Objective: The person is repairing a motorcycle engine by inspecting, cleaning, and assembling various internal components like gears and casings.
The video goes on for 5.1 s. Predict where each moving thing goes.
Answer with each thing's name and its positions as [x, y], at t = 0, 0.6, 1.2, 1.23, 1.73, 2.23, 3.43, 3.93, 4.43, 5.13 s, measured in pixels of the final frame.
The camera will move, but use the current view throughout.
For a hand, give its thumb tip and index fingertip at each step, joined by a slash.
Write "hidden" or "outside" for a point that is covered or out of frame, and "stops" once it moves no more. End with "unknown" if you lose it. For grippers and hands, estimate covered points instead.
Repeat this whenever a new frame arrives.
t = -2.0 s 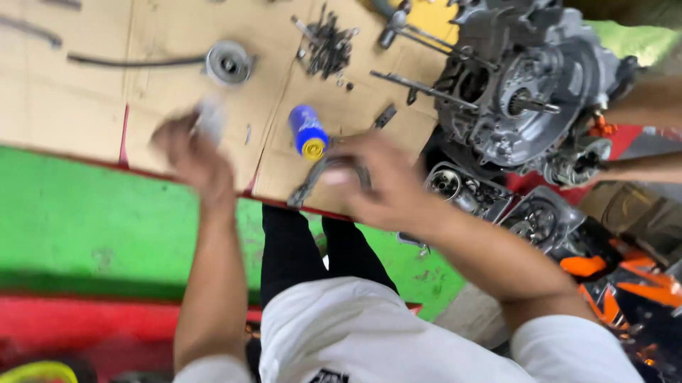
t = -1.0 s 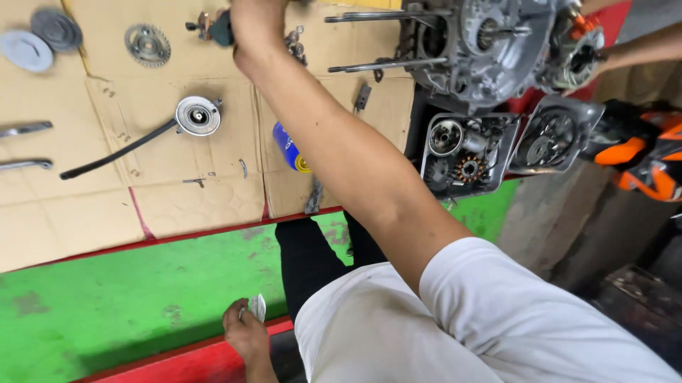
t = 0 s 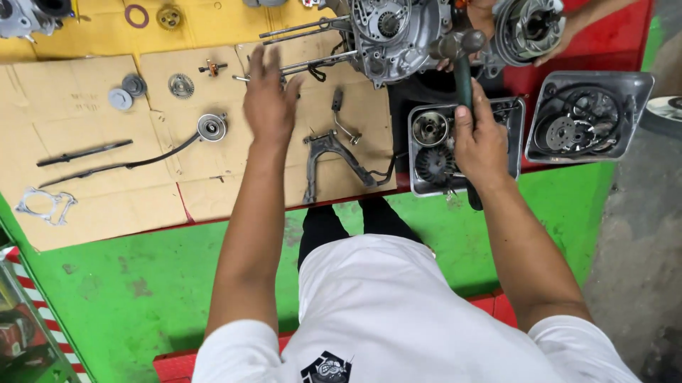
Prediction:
green-handled hammer: [464, 94] [434, 83] outside outside outside outside [433, 74] [407, 152] [381, 123] [392, 140]
small grey-white sheet: hidden hidden hidden hidden hidden hidden hidden [261, 181] [280, 191] [307, 204]
left hand: [299, 79]/[276, 50] [344, 56]/[323, 13] [341, 55]/[322, 18] [341, 56]/[322, 18] [340, 57]/[325, 19] [341, 56]/[324, 17] [338, 51]/[327, 53] [257, 156]/[246, 150] [244, 304]/[232, 307] [294, 197]/[300, 182]
right hand: [459, 110]/[472, 81] [434, 100]/[441, 75] [397, 12]/outside [394, 1]/outside outside outside [433, 96]/[445, 67] [412, 165]/[409, 150] [379, 138]/[382, 124] [314, 217]/[304, 193]

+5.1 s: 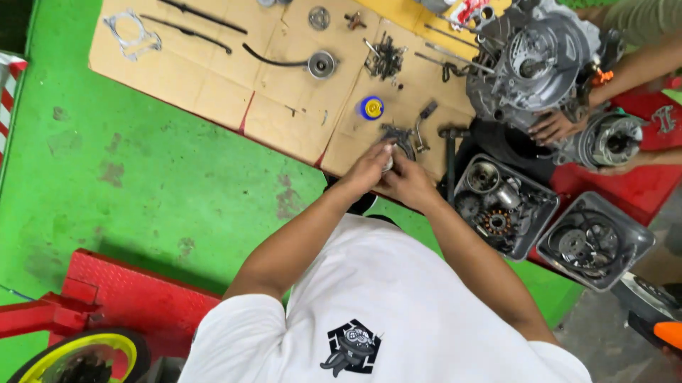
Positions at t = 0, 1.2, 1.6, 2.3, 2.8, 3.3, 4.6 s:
left hand: [388, 144]/[390, 139] [244, 255]/[244, 250] [219, 188]/[225, 184] [238, 127]/[244, 126] [229, 152]/[233, 150] [240, 146]/[245, 145] [247, 135]/[239, 133]
right hand: [387, 174]/[388, 150] [415, 193]/[419, 178] [405, 279]/[405, 282] [365, 293]/[371, 295] [372, 280]/[377, 283] [364, 284]/[368, 286] [372, 280]/[389, 288]

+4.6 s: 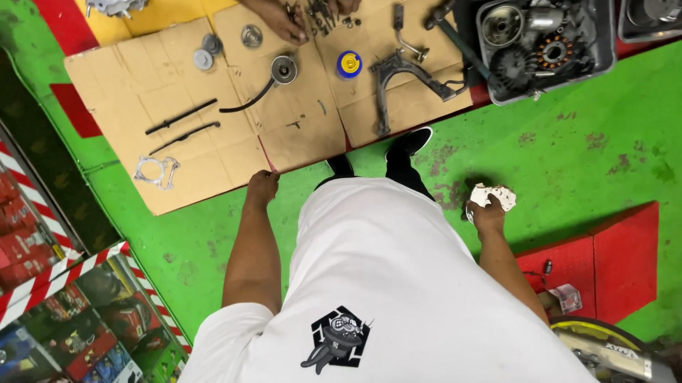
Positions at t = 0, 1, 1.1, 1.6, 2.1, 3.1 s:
left hand: [280, 173]/[275, 176] [279, 183]/[274, 188] [278, 181]/[275, 187] [278, 179]/[277, 183] [276, 178]/[274, 182] [287, 121]/[256, 87]

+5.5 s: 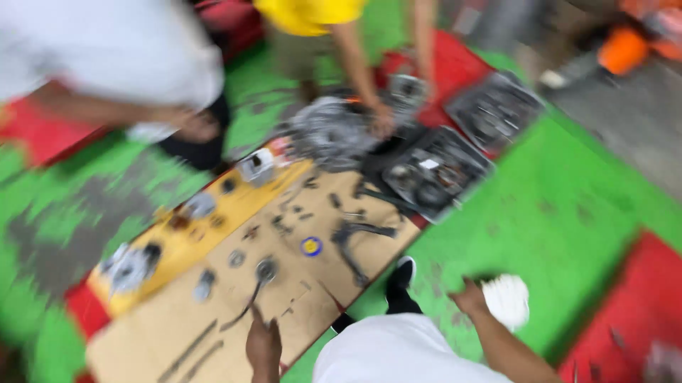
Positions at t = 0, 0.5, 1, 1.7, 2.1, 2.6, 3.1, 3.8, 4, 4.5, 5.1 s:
right hand: [446, 293]/[465, 275] [462, 342]/[485, 334] [466, 305]/[467, 290] [454, 269]/[449, 252] [460, 301]/[463, 287] [463, 325]/[464, 317] [455, 313]/[457, 303] [456, 319]/[460, 309] [461, 325]/[463, 315] [479, 294]/[477, 284] [462, 229]/[460, 223]

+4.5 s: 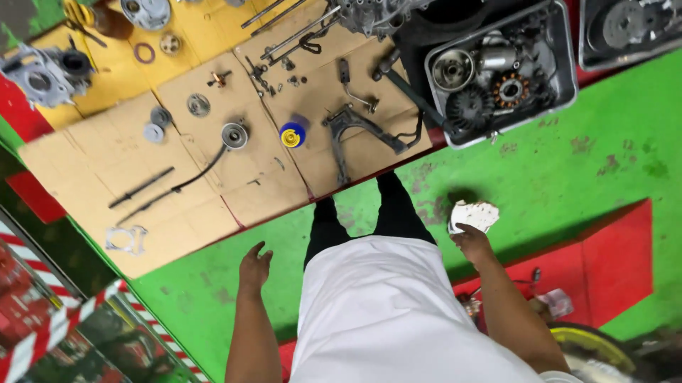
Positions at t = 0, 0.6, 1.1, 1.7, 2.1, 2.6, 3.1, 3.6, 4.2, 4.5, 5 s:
left hand: [271, 249]/[263, 242] [334, 268]/[326, 264] [334, 267]/[325, 263] [331, 264]/[323, 259] [330, 262]/[322, 257] [325, 265]/[316, 259] [325, 272]/[314, 265] [317, 263]/[304, 257] [319, 263]/[304, 257] [323, 262]/[308, 257] [323, 259]/[308, 255]
right hand: [452, 235]/[456, 223] [478, 170]/[481, 158] [478, 170]/[480, 158] [479, 170]/[481, 157] [482, 171]/[483, 159] [479, 169]/[480, 155] [480, 161]/[483, 148] [477, 166]/[481, 153] [480, 170]/[484, 158] [482, 164]/[487, 151] [483, 163]/[489, 151]

